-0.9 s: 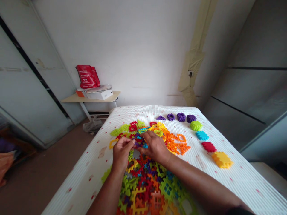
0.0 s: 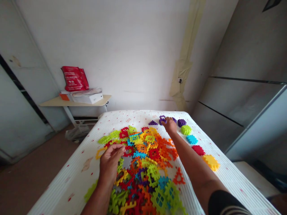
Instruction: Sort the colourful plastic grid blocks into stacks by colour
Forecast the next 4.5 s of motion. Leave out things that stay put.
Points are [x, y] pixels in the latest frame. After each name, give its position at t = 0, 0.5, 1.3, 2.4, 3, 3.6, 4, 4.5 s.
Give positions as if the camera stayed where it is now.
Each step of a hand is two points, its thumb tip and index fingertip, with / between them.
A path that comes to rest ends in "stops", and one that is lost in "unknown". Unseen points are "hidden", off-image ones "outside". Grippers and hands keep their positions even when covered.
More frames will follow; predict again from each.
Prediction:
purple square frame block: hidden hidden hidden [140, 153] [136, 150] [145, 135] [163, 120] [162, 121]
left hand: [124, 147]/[122, 146] [124, 147]/[121, 146] [123, 148]/[121, 147] [135, 156]/[134, 156] [131, 151]/[130, 144] [130, 149]/[128, 143] [127, 148]/[126, 144] [127, 148]/[126, 145]
right hand: [163, 122]/[165, 120] [163, 122]/[165, 121] [160, 124]/[160, 122] [153, 151]/[152, 151] [140, 159]/[138, 146] [148, 140]/[148, 132] [163, 122]/[166, 120] [163, 123]/[165, 122]

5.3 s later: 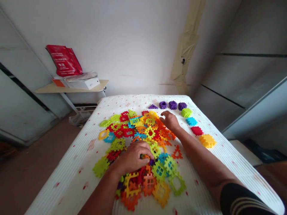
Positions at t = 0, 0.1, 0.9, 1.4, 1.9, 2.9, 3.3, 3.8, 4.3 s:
purple triangle block: [152, 162] [152, 162] [155, 168] [157, 164] [166, 156] [159, 152] [139, 133] [134, 129] [151, 104]
left hand: [147, 159]/[154, 161] [147, 163]/[157, 165] [153, 174]/[158, 167] [156, 168]/[158, 163] [149, 147]/[151, 151] [156, 156]/[163, 148] [139, 134]/[137, 129] [133, 131]/[131, 124] [128, 129]/[124, 123]
right hand: [161, 117]/[161, 115] [160, 120]/[160, 118] [160, 121]/[159, 120] [159, 121]/[159, 120] [159, 121]/[159, 121] [159, 121]/[159, 121] [155, 121]/[154, 120] [138, 135]/[136, 132] [154, 105]/[154, 104]

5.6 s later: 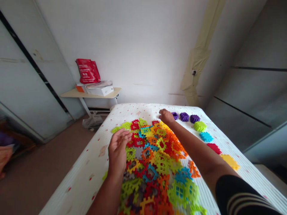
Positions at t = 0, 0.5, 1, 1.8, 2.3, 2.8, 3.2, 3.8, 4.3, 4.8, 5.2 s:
purple square frame block: hidden hidden hidden [134, 207] [142, 189] [151, 152] [153, 142] [154, 142] [157, 147] [154, 145] [155, 146]
left hand: [126, 136]/[124, 130] [129, 146]/[128, 139] [121, 144]/[124, 138] [125, 211]/[138, 207] [137, 191]/[141, 186] [148, 153]/[147, 151] [152, 143]/[147, 138] [153, 147]/[148, 141] [152, 145]/[150, 143] [149, 146]/[144, 142] [149, 146]/[145, 143]
right hand: [160, 116]/[159, 114] [148, 142]/[143, 129] [161, 144]/[156, 142] [189, 123]/[185, 121] [208, 119]/[200, 118] [194, 123]/[189, 123] [178, 131]/[175, 132] [161, 145]/[159, 142] [165, 147]/[161, 147] [164, 144]/[159, 141] [156, 152]/[156, 143]

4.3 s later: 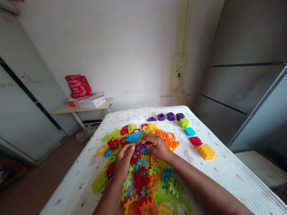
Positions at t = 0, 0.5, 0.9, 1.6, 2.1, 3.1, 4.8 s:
purple square frame block: [139, 148] [137, 146] [139, 146] [160, 116] stops
left hand: [135, 146]/[135, 145] [132, 148]/[130, 144] [133, 147]/[130, 145] [129, 146]/[126, 143] [127, 146]/[125, 143] [128, 146]/[126, 143] [126, 147]/[125, 145]
right hand: [146, 146]/[142, 146] [146, 144]/[142, 141] [141, 152]/[140, 144] [160, 120]/[162, 117] stops

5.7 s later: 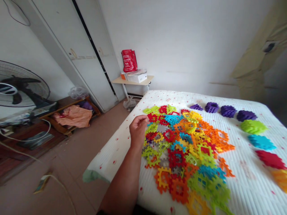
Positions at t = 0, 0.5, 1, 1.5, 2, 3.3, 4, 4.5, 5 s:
purple triangle block: [150, 143] [150, 143] [151, 142] [155, 137] [155, 138] [185, 122] [195, 104] stops
left hand: [147, 120]/[147, 118] [147, 145]/[149, 143] [149, 142]/[150, 142] [147, 136]/[148, 134] [147, 134]/[149, 130] [181, 120]/[179, 121] [166, 112]/[165, 112] [151, 119]/[150, 119] [151, 119]/[151, 119]

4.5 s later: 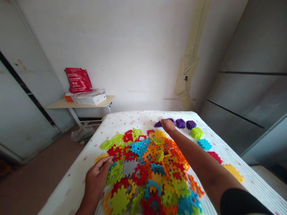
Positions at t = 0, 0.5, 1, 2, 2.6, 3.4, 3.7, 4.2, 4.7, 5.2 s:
purple square grid block: hidden hidden hidden hidden [165, 162] [162, 159] [150, 169] [142, 176] [143, 175] [150, 163]
left hand: [112, 160]/[111, 158] [113, 160]/[113, 158] [112, 162]/[113, 158] [111, 162]/[112, 158] [114, 163]/[115, 159] [124, 170]/[126, 165] [132, 177]/[133, 169] [140, 185]/[136, 168] [138, 182]/[135, 167] [136, 181]/[131, 163]
right hand: [164, 123]/[162, 124] [162, 124]/[161, 124] [171, 150]/[168, 150] [166, 161]/[165, 164] [171, 159]/[167, 150] [166, 156]/[163, 150] [161, 167]/[159, 169] [154, 184]/[150, 185] [152, 182]/[152, 178] [159, 168]/[158, 164]

